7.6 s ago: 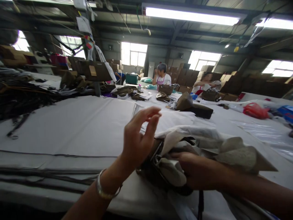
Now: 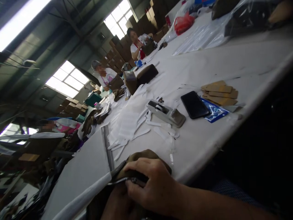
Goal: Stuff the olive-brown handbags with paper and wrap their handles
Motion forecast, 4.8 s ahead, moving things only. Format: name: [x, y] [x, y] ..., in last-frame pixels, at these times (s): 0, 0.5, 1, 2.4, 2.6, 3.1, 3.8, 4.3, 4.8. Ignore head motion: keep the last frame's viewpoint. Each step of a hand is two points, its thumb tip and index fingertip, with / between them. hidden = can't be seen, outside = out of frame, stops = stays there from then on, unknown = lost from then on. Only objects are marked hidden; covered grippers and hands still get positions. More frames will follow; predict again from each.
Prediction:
olive-brown handbag: [133, 183] [140, 162] [129, 198] [129, 205] [120, 206] outside outside outside outside
right hand: [129, 185]/[122, 172] [129, 168]/[123, 163] [134, 152]/[131, 148] [136, 145]/[141, 139] [138, 139]/[143, 133] [127, 190]/[111, 187] [99, 189]/[117, 192] [98, 192]/[103, 175] [160, 205]/[156, 190]

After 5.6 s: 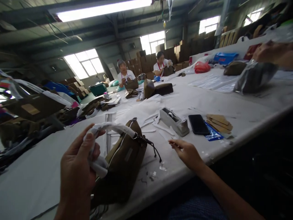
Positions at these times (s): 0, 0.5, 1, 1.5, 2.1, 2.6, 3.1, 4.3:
olive-brown handbag: [121, 164] [130, 146] [128, 149] [126, 153] [124, 170] [122, 171] [129, 167] [123, 169]
white serrated tie strip: hidden hidden [161, 131] [158, 124] [112, 130] [127, 124] [121, 120] [111, 124]
left hand: [95, 133]/[94, 126] [110, 124]/[113, 118] unknown
right hand: [171, 146]/[168, 143] [175, 144]/[169, 142] [162, 138]/[165, 138] [158, 134]/[160, 131] [122, 143]/[127, 144] [141, 127]/[137, 120] [126, 123]/[139, 134] [136, 135]/[126, 135]

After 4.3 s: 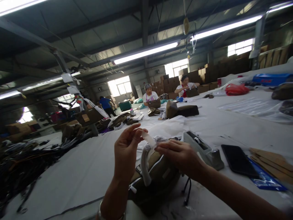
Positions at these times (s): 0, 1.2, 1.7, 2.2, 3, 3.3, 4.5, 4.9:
olive-brown handbag: [155, 180] hidden [158, 167] [149, 169] [155, 166] [155, 165] [151, 164] [149, 160]
white serrated tie strip: [149, 139] [144, 153] stops

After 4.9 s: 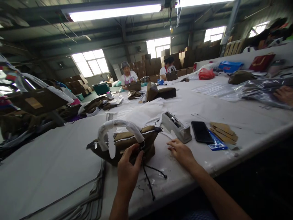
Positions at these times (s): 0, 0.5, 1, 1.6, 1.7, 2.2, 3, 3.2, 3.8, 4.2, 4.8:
small white wrapping strip: [170, 137] [163, 148] [171, 137] [151, 163] [151, 161] hidden hidden hidden [170, 136] [160, 143] [151, 151]
left hand: [141, 152]/[137, 145] [140, 152]/[139, 146] [147, 165]/[151, 166] [149, 165]/[153, 170] [146, 162]/[149, 163] [138, 154]/[138, 148] [136, 150]/[138, 144] [137, 148]/[139, 144] [127, 147]/[128, 146] [140, 150]/[143, 149] [148, 152]/[150, 151]
right hand: [170, 147]/[167, 145] [164, 151]/[160, 150] [180, 142]/[176, 140] [154, 165]/[151, 165] [155, 161]/[153, 160] [156, 151]/[153, 148] [148, 146]/[144, 145] [148, 144]/[144, 144] [167, 145]/[167, 146] [162, 147]/[162, 143] [155, 151]/[155, 147]

